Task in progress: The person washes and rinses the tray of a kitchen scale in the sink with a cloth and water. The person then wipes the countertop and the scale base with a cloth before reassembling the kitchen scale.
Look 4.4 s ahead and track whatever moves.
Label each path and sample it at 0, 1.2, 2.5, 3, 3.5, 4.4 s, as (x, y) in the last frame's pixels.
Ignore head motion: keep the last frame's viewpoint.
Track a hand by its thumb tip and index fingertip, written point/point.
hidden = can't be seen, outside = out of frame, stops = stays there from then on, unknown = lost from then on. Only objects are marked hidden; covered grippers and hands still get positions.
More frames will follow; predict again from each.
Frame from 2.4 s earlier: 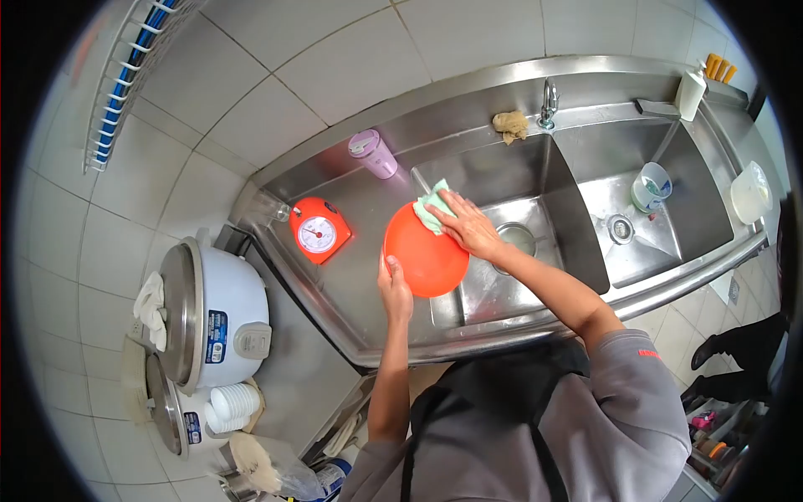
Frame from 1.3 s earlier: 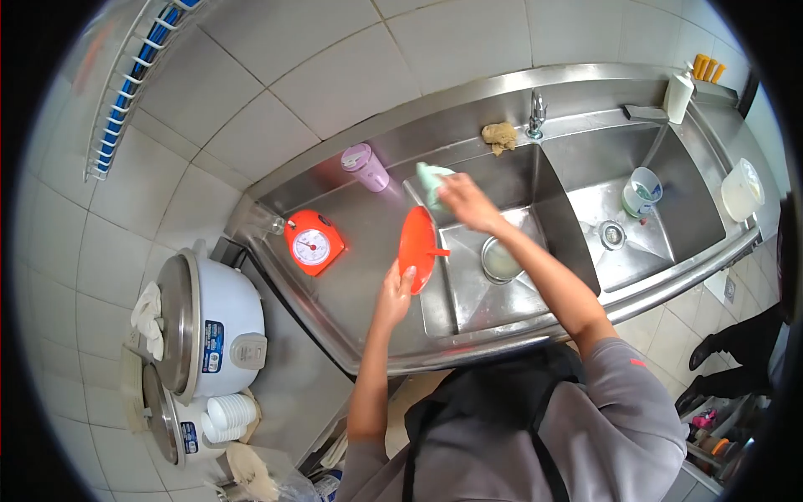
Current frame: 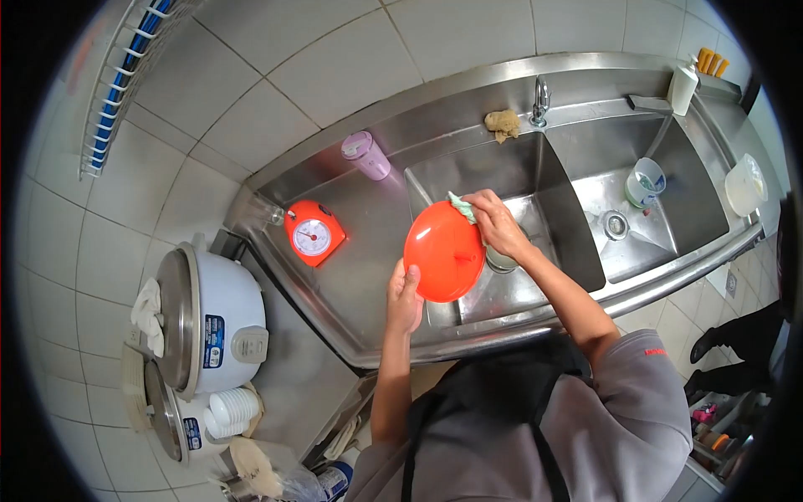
round red scale tray: (444, 252) (411, 236) (399, 253) (405, 266) (411, 292) (295, 355)
light green cloth: (462, 207) (433, 231) (442, 281) (464, 216) (418, 308) (463, 272)
left hand: (415, 266)/(424, 251) (399, 259)/(394, 241) (376, 280)/(382, 266) (380, 293)/(387, 277) (376, 298)/(390, 285) (289, 386)/(287, 378)
right hand: (476, 211)/(464, 204) (445, 248)/(431, 231) (458, 283)/(444, 277) (467, 234)/(463, 221) (433, 340)/(412, 323) (469, 279)/(465, 274)

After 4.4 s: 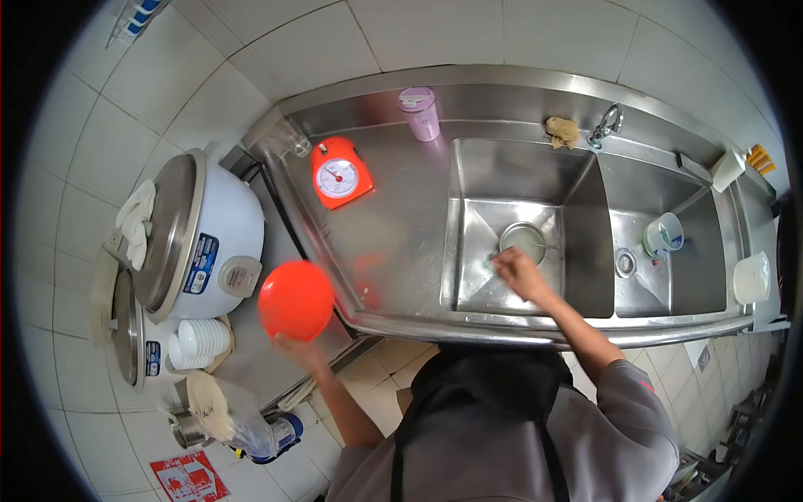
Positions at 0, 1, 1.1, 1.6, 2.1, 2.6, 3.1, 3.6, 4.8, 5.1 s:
round red scale tray: (296, 301) (260, 337) stops
light green cloth: (494, 261) (633, 157) (631, 158) (583, 162) (588, 180) (590, 193) (596, 179) (589, 165) hidden hidden
left hand: (277, 333)/(274, 322) (298, 336)/(278, 364) (298, 340)/(281, 364) (565, 160)/(580, 169) (583, 170)/(584, 184) (588, 182)/(577, 183) (597, 168)/(594, 170) (579, 156)/(570, 154) (545, 289)/(540, 289) (534, 297)/(529, 296)
right hand: (499, 269)/(495, 263) (620, 135)/(618, 133) (616, 135)/(615, 134) (582, 164)/(582, 165) (591, 163)/(590, 171) (594, 167)/(591, 175) (618, 137)/(612, 139) (617, 162)/(600, 158) (505, 266)/(506, 268) (483, 265)/(491, 263)

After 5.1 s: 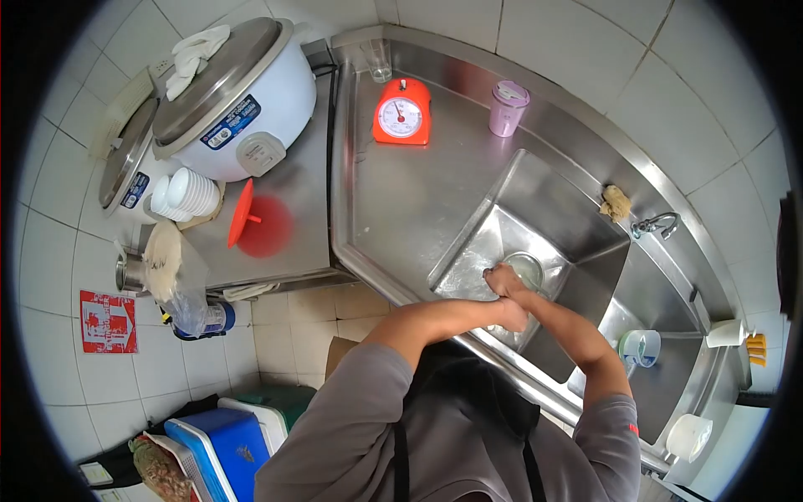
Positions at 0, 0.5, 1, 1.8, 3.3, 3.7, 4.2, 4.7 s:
light green cloth: hidden (310, 213) (292, 197) stops
tan cloth: (615, 202) (617, 201) (551, 207) hidden (634, 227) (638, 249) (642, 241) hidden
left hand: (509, 326)/(506, 322) (361, 210)/(360, 208) (503, 208)/(505, 193) (629, 260)/(631, 253) (627, 244)/(633, 232) (622, 268)/(617, 261) (616, 260)/(608, 267) (584, 240)/(584, 245)
right hand: (484, 270)/(490, 273) (596, 210)/(602, 203) (563, 206)/(563, 198) (631, 261)/(623, 253) (656, 230)/(654, 226) (655, 250)/(653, 244) (662, 228)/(660, 229) (592, 243)/(592, 249)

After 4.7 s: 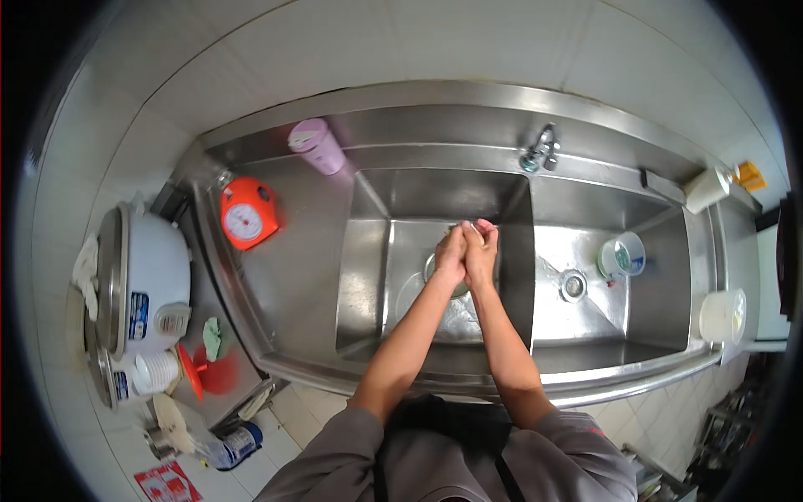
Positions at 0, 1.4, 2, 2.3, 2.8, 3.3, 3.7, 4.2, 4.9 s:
tan cloth: hidden (334, 288) (242, 279) (225, 293) (227, 291) (265, 299) (265, 335) (501, 378) (538, 373)
left hand: (459, 225)/(465, 228) (336, 336)/(343, 335) (236, 284)/(233, 272) (207, 291)/(205, 282) (206, 285)/(204, 272) (240, 336)/(228, 311) (230, 359)/(227, 340) (285, 320)/(290, 299) (385, 311)/(396, 293)
right hand: (467, 225)/(475, 228) (342, 284)/(339, 275) (272, 300)/(273, 286) (278, 356)/(269, 347) (335, 308)/(337, 311) (259, 291)/(256, 277) (300, 356)/(291, 355) (505, 382)/(501, 378) (552, 381)/(551, 375)

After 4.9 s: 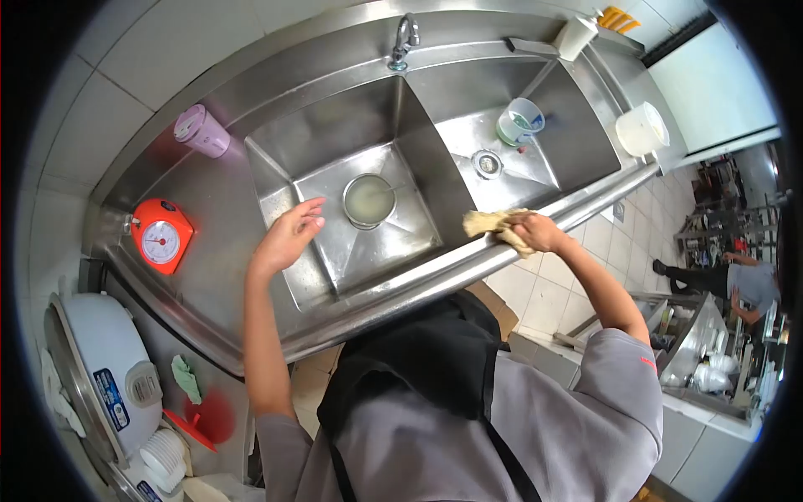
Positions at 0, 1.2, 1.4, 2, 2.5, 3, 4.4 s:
tan cloth: (497, 227) (388, 111) (378, 122) (392, 123) (404, 124) (387, 129) hidden
left hand: (322, 220)/(324, 202) (402, 92)/(392, 89) (391, 96)/(390, 99) (389, 115)/(400, 111) (403, 111)/(391, 111) (393, 103)/(393, 101) (316, 219)/(318, 219)
right hand: (514, 226)/(510, 225) (403, 93)/(396, 101) (395, 107)/(390, 112) (392, 112)/(389, 115) (411, 73)/(408, 76) (405, 52)/(407, 48) (320, 199)/(318, 197)

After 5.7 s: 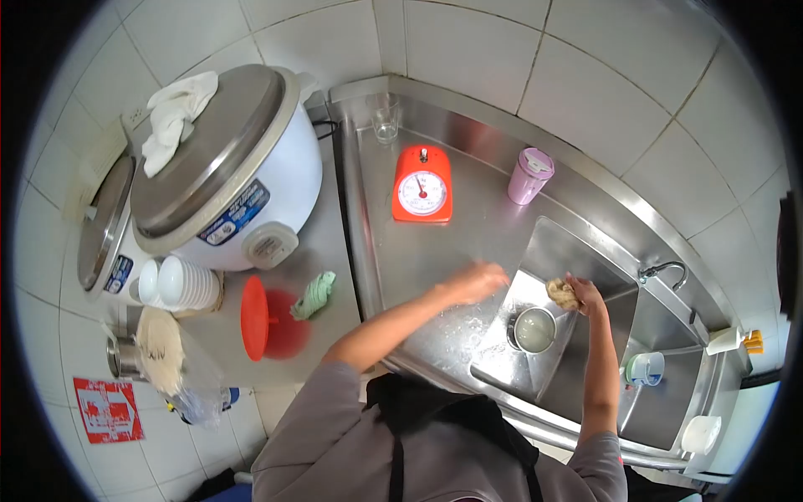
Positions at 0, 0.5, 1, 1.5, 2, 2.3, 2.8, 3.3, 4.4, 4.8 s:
tan cloth: (563, 294) (459, 179) (476, 170) (501, 186) (618, 226) (571, 302) (601, 262) (597, 254) (525, 335) (595, 221)
red kitchen scale base: (423, 186) (425, 186) (438, 190) (481, 190) (512, 221) (538, 244) (546, 275) (532, 279) (458, 266) (518, 274)
left hand: (498, 283)/(503, 283) (396, 170)/(396, 179) (404, 175)/(414, 179) (429, 191)/(460, 180) (455, 218)/(501, 193) (482, 254)/(529, 231) (502, 268)/(542, 248) (452, 295)/(503, 259) (385, 329)/(404, 274) (415, 347)/(458, 284)
right hand: (564, 275)/(559, 280) (473, 162)/(464, 165) (488, 169)/(475, 168) (488, 222)/(491, 205) (588, 261)/(599, 249) (542, 342)/(554, 326) (624, 255)/(601, 234) (596, 259)/(573, 244) (493, 365)/(511, 342) (608, 222)/(565, 202)

